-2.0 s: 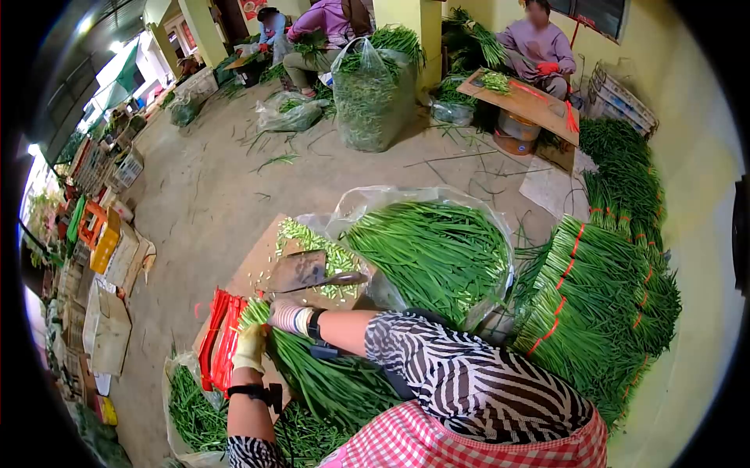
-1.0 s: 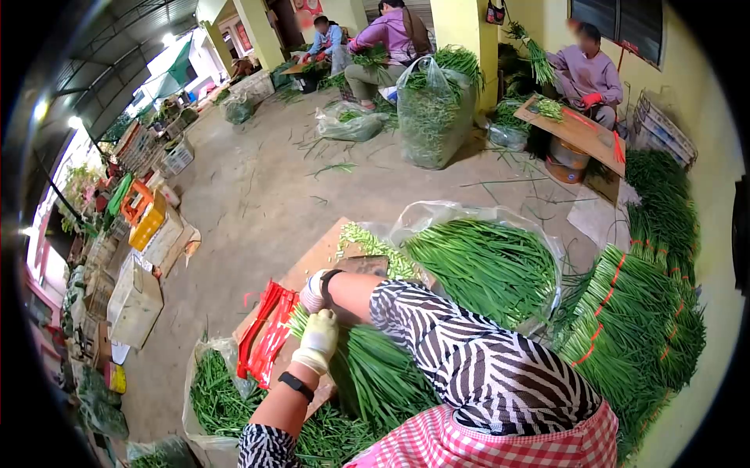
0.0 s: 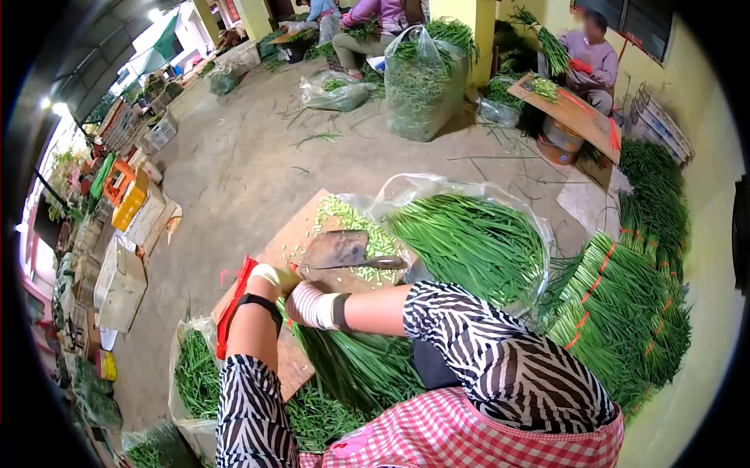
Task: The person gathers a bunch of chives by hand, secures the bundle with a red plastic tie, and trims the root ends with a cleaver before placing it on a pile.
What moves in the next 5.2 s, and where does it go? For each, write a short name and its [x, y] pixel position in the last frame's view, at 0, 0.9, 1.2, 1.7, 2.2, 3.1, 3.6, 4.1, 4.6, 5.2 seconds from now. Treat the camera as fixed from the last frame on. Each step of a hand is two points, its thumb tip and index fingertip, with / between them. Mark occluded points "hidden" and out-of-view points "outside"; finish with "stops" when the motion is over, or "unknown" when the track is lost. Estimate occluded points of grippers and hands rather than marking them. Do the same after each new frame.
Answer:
bunch of green chives: [349, 357] [337, 337] [341, 338] [348, 347] [344, 346] [276, 353] [276, 348] stops
red plastic tie: [293, 326] [298, 308] [300, 301] [291, 315] [284, 315] [264, 317] hidden hidden hidden hidden
left hand: [294, 287]/[294, 288] [295, 299]/[295, 298] [282, 292]/[283, 295] [295, 296]/[304, 288] [300, 302]/[297, 302] [286, 321]/[266, 291] [354, 309]/[313, 269] [350, 301]/[317, 276] [348, 296]/[322, 278] [356, 303]/[315, 269]
right hand: [301, 312]/[304, 308] [302, 291]/[309, 290] [293, 277]/[293, 273] [308, 305]/[308, 303] [303, 290]/[305, 287] [344, 263]/[348, 250] [361, 250]/[355, 238] [366, 270]/[376, 264] [365, 277]/[373, 274] [354, 270]/[362, 267]

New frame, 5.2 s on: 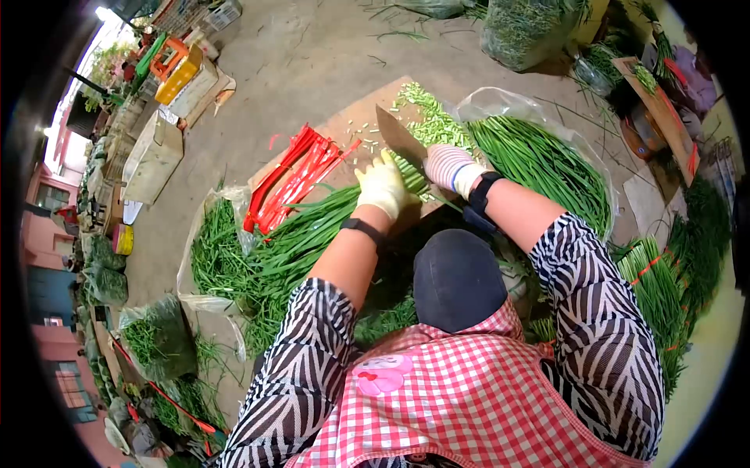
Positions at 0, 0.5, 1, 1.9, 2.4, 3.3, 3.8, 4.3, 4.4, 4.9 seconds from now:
bunch of green chives: [319, 225] [305, 225] [264, 271] [245, 237] [250, 238] [263, 240] [277, 250] [675, 326] [685, 314] [611, 398]
red plastic tie: hidden [373, 198] [222, 214] [154, 232] [165, 225] [183, 226] [203, 169] hidden [736, 265] [646, 432]
left hand: [417, 200]/[382, 151] [383, 206]/[356, 158] [164, 305]/[194, 204] [151, 262]/[164, 237] [159, 258]/[175, 230] [171, 258]/[191, 231] [185, 241]/[209, 212] [680, 325]/[731, 223] [631, 340]/[688, 270] [546, 243]/[574, 197]
right hand: [427, 163]/[434, 163] [440, 152]/[428, 136] [289, 262]/[264, 185] [434, 262]/[428, 257] [313, 273]/[335, 270] [290, 246]/[298, 242] [361, 307]/[370, 201] [670, 337]/[678, 275] [683, 348]/[687, 310] [628, 433]/[624, 424]

